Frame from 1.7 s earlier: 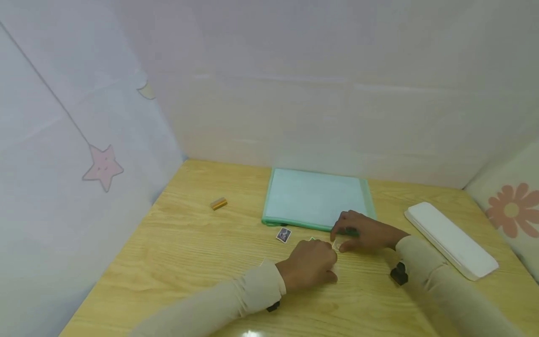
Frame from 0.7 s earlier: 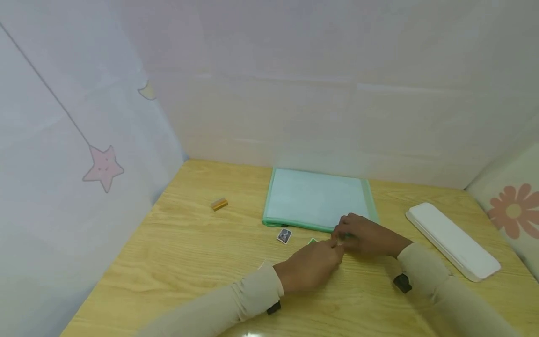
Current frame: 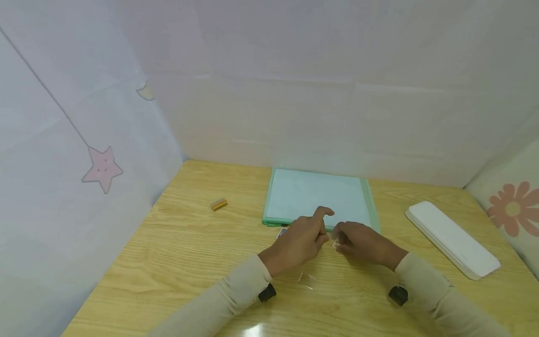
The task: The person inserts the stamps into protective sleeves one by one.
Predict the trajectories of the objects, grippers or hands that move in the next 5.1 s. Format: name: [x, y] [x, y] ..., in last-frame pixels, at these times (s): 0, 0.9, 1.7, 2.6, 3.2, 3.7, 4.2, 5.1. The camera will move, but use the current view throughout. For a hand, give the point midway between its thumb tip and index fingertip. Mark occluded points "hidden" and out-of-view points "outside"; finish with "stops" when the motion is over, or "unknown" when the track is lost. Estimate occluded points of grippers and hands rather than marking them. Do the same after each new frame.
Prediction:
pale orange stamp: hidden [340, 230] [327, 209] [322, 211] stops
clear plastic sleeve: [333, 242] [329, 226] [326, 219] [323, 217] stops
left hand: [324, 228] [314, 224] [311, 223] [310, 219] stops
right hand: [328, 243] [329, 231] [322, 209] stops

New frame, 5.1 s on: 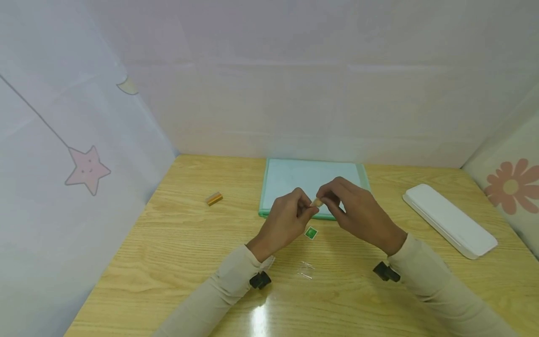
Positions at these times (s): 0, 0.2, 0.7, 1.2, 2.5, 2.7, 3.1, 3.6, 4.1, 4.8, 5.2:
pale orange stamp: [317, 202] [316, 203] [316, 206] [342, 230] hidden hidden hidden hidden [345, 236] stops
green stamp: [311, 233] [311, 233] [311, 233] [311, 233] [311, 233] [314, 233] [315, 228] [318, 219] [324, 203] [321, 198] [319, 200]
clear plastic sleeve: [318, 204] [316, 204] [316, 206] [342, 230] hidden hidden hidden hidden [345, 236] stops
clear plastic sleeve: [307, 270] [307, 270] [307, 270] [307, 270] [306, 266] [307, 266] [307, 266] [308, 242] [309, 218] [309, 211] [309, 210]
left hand: [308, 210] [308, 210] [309, 211] [303, 236] [297, 263] [298, 263] [295, 261] [295, 246] [297, 216] [298, 209] [297, 208]
right hand: [314, 201] [313, 204] [314, 207] [336, 225] [306, 232] [309, 231] [311, 226] [316, 219] [321, 202] stops

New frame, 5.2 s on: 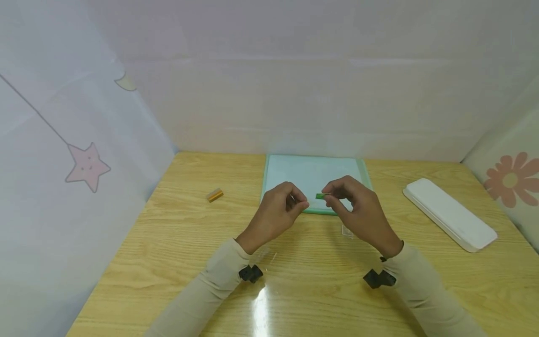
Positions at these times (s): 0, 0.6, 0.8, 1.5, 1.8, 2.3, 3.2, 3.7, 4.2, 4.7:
green stamp: [321, 196] [318, 199] [317, 201] [315, 202] [314, 200] [313, 202] [314, 210] [313, 229] stops
clear plastic sleeve: [311, 206] [312, 204] [312, 204] [313, 204] [313, 202] [313, 202] [314, 210] [313, 229] stops
left hand: [299, 204] [300, 203] [299, 204] [301, 205] [301, 203] [301, 204] [299, 213] [278, 226] [259, 255] [259, 250]
right hand: [319, 197] [315, 200] [313, 201] [311, 202] [315, 200] [312, 202] [310, 206] [309, 220] [296, 215] [277, 220]

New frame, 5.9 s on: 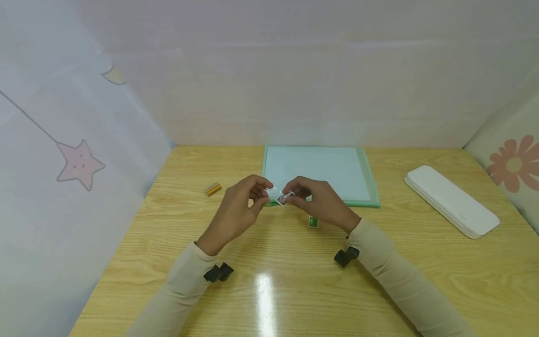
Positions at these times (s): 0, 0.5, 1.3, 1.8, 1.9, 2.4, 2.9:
dark purple stamp: [285, 198] [288, 182] [284, 184] [284, 184] [283, 185] [279, 191] [274, 190]
right hand: [279, 198] [284, 180] [280, 183] [278, 183] [277, 184] [274, 189] [279, 188]

